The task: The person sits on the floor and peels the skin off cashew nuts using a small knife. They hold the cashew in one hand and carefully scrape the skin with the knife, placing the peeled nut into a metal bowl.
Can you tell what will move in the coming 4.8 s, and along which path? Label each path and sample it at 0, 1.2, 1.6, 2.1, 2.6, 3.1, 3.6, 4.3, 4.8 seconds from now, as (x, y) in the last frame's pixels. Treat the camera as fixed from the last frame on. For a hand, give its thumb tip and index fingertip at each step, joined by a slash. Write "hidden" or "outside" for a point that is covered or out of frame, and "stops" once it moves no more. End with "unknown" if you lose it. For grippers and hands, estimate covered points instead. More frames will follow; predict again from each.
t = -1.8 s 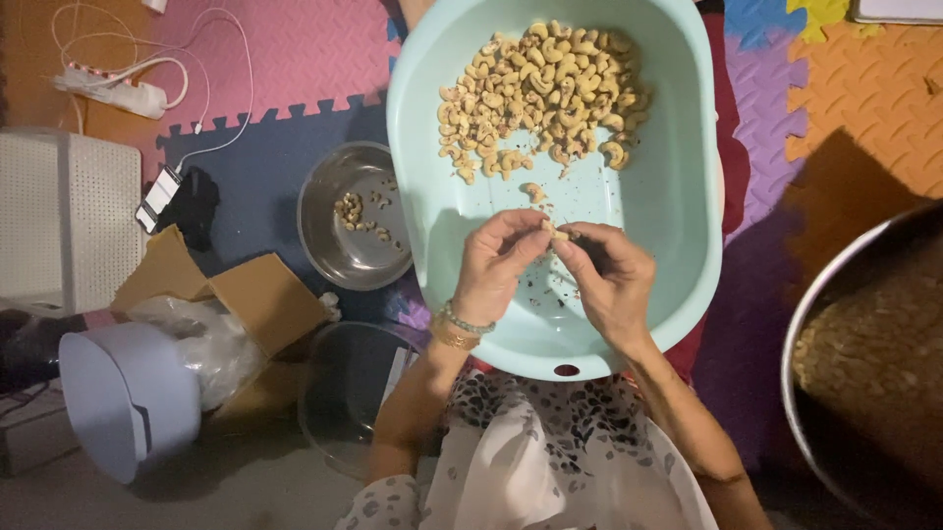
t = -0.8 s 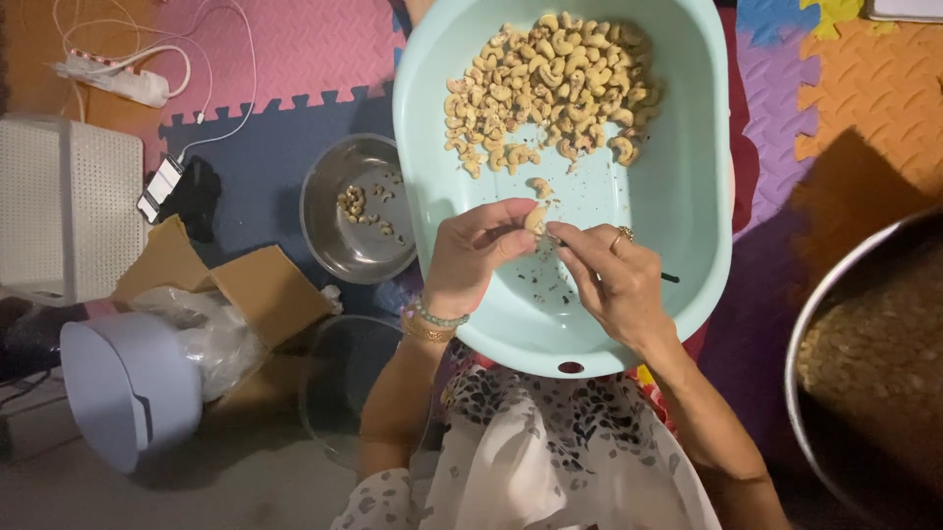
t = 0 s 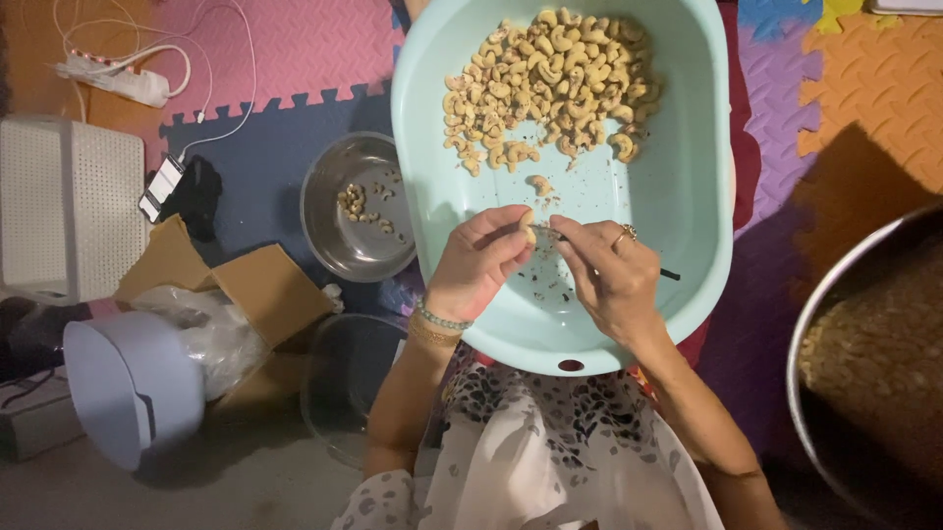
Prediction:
small knife with black handle: (606, 250) (601, 254) (603, 255) (598, 256) (611, 249) (678, 219) (686, 221) (673, 219) (614, 234)
cashew nut: (528, 227) (522, 240) (522, 243) (520, 243) (520, 253) hidden hidden hidden hidden
cashew nut: hidden hidden hidden hidden hidden (610, 284) hidden hidden (583, 218)
left hand: (523, 234)/(526, 213) (515, 248)/(524, 225) (514, 251)/(523, 228) (512, 253)/(515, 228) (513, 267)/(515, 243) (368, 221)/(321, 197) (616, 274)/(619, 277) (592, 266)/(600, 267) (567, 215)/(570, 206)
right hand: (567, 235)/(553, 222) (555, 244)/(548, 231) (552, 241)/(548, 233) (547, 250)/(541, 238) (561, 230)/(557, 219) (698, 199)/(687, 177) (699, 205)/(690, 183) (686, 206)/(676, 185) (574, 236)/(590, 210)

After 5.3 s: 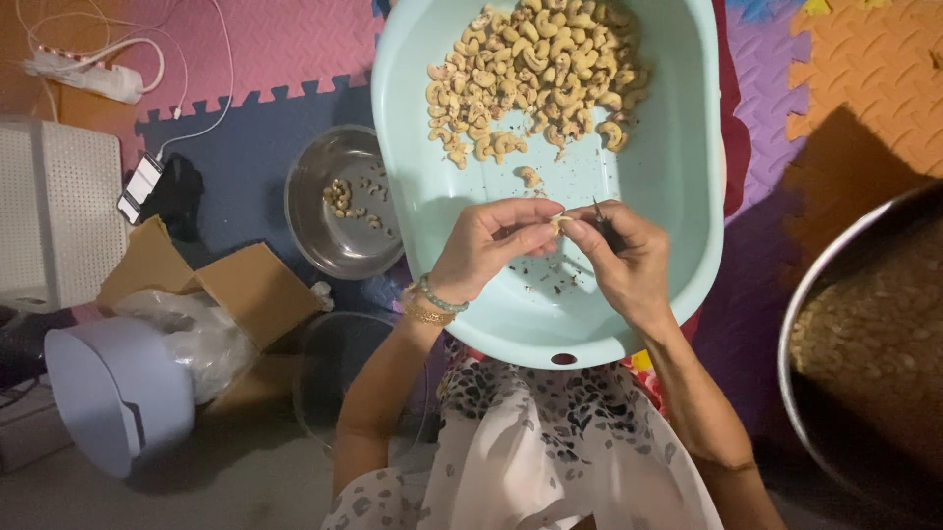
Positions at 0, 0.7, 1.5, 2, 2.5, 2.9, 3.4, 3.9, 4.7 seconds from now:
small knife with black handle: (603, 224) (597, 252) stops
cashew nut: (560, 222) (534, 220) (532, 223) (531, 219) (528, 217) (527, 220) stops
left hand: (548, 231)/(556, 214) (518, 222)/(535, 207) (518, 225)/(530, 214) (517, 223)/(527, 207) (513, 224)/(522, 206) (514, 232)/(523, 213) stops
right hand: (567, 224)/(567, 220) (554, 242)/(544, 233) (552, 239)/(540, 232) (546, 235)/(538, 224) (543, 233)/(540, 229) (546, 233)/(545, 224) (543, 234)/(544, 227) (541, 240)/(532, 231) (547, 234)/(540, 222)

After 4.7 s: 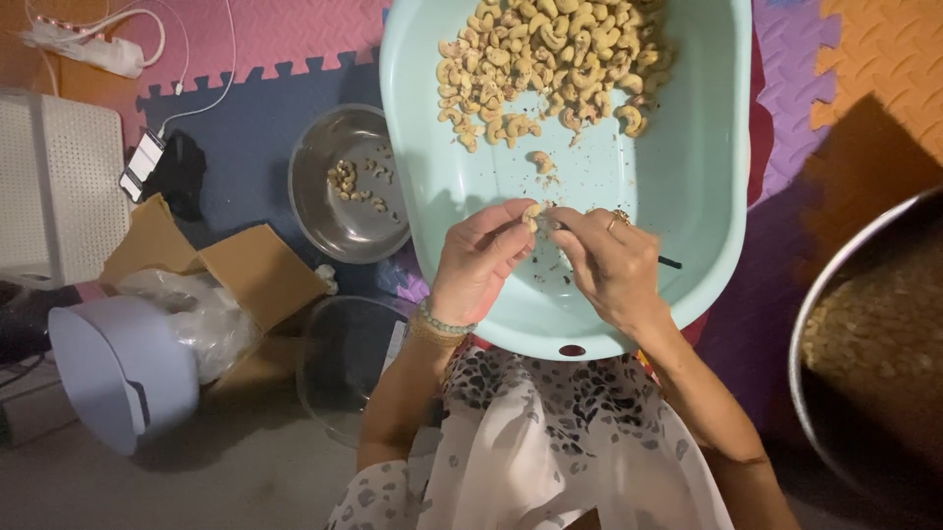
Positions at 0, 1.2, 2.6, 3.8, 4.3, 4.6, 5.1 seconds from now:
small knife with black handle: (609, 241) (624, 234) (611, 238) (605, 230) (585, 230) (586, 232) (594, 250)
cashew nut: (532, 216) (527, 222) (527, 218) (519, 219) (536, 232) (537, 238) (523, 222)
left hand: (523, 228)/(528, 202) (525, 239)/(524, 214) (527, 231)/(521, 214) (516, 233)/(513, 215) (529, 244)/(532, 224) (528, 244)/(537, 228) (514, 230)/(521, 213)
right hand: (558, 227)/(550, 215) (572, 213)/(566, 204) (555, 213)/(554, 204) (564, 209)/(554, 200) (544, 227)/(547, 216) (543, 232)/(541, 222) (552, 239)/(540, 229)

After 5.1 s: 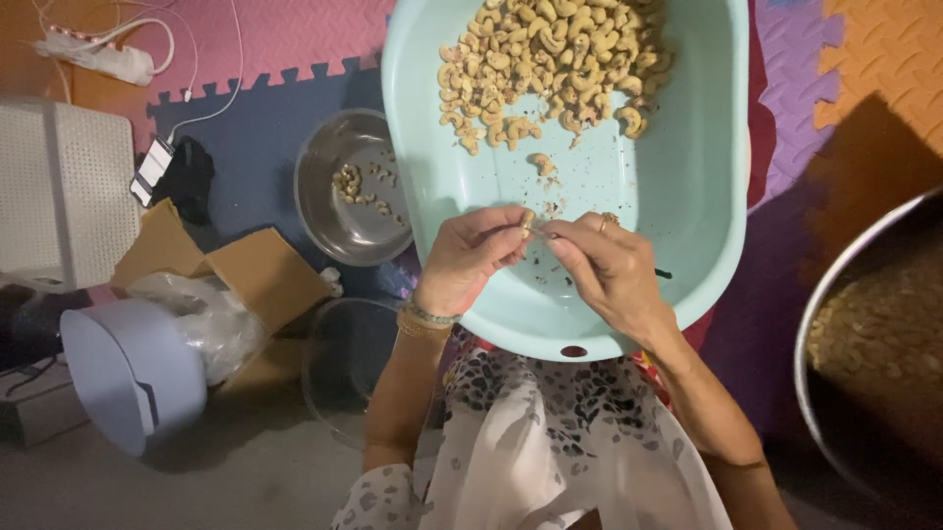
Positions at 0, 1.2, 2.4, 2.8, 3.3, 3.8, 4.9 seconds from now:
left hand: (517, 233)/(524, 215) (514, 235)/(525, 218) (526, 249)/(534, 230) (513, 239)/(515, 225) (512, 238)/(513, 227) stops

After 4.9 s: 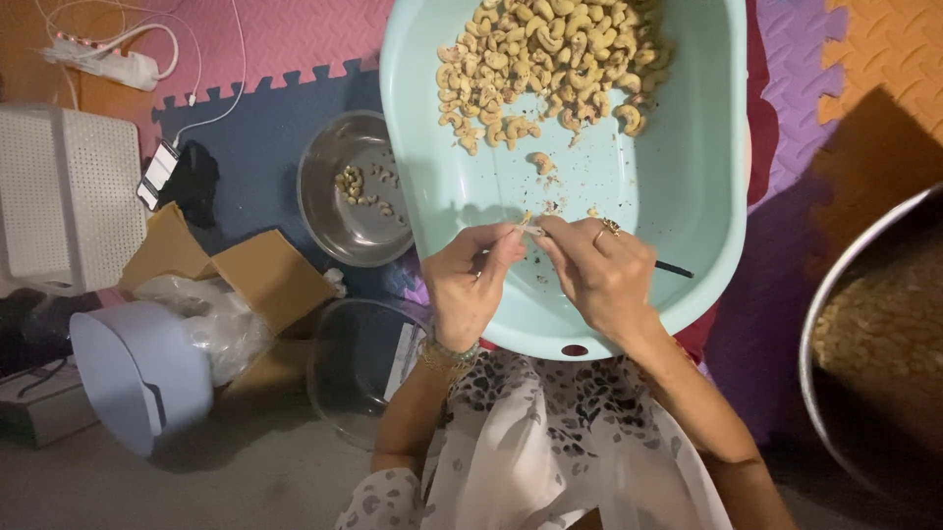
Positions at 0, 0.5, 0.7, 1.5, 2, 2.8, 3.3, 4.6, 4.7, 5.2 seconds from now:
small knife with black handle: (604, 250) (622, 242) (614, 234) (618, 246) (597, 242) (590, 249) (603, 245) (596, 248) (599, 248) (614, 228)
left hand: (518, 233)/(514, 232) (514, 238)/(513, 235) (510, 241)/(509, 236) (512, 235)/(509, 230) (499, 234)/(501, 228) (509, 230)/(508, 222) (510, 232)/(512, 225) (506, 234)/(507, 226) stops
right hand: (543, 231)/(542, 225) (554, 220)/(549, 210) (555, 223)/(556, 216) (555, 222)/(544, 215) (553, 228)/(543, 216) (538, 236)/(530, 227) (541, 229)/(538, 219) (539, 236)/(536, 227) (541, 235)/(539, 226) (561, 213)/(555, 201)

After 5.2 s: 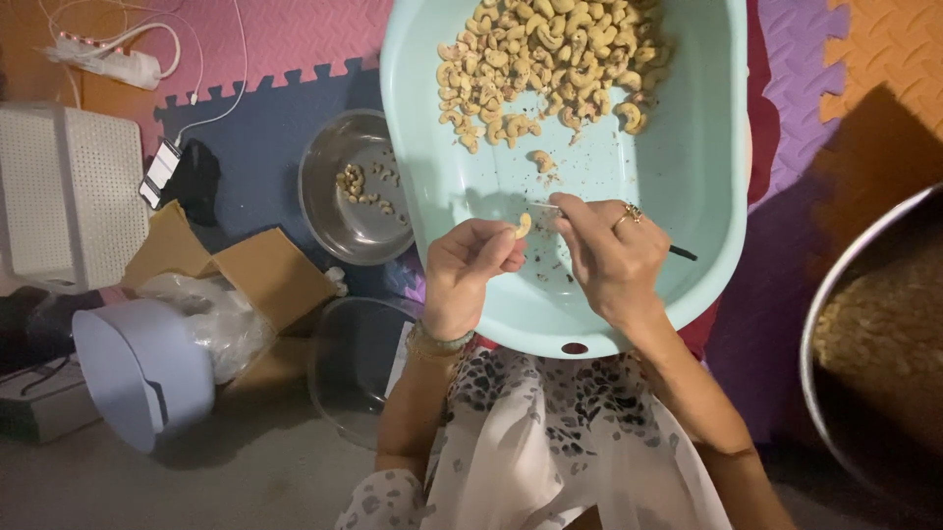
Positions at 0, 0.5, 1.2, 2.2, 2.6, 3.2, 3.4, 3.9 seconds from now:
small knife with black handle: (613, 227) (658, 200) (653, 201) (635, 204) (598, 218) (603, 216) (615, 249) (616, 247)
cashew nut: hidden hidden hidden hidden (554, 206) (554, 225) (545, 218) (544, 219)
left hand: (510, 239)/(511, 232) (355, 204)/(356, 201) (406, 156)/(405, 147) (491, 168)/(496, 160) (556, 198)/(557, 193) (545, 227)/(557, 215) (531, 227)/(543, 207) (528, 232)/(540, 211)
right hand: (560, 212)/(554, 200) (664, 193)/(639, 183) (658, 199)/(635, 191) (637, 203)/(617, 197) (568, 219)/(573, 194) (603, 215)/(575, 199) (574, 239)/(562, 223) (569, 237)/(556, 227)

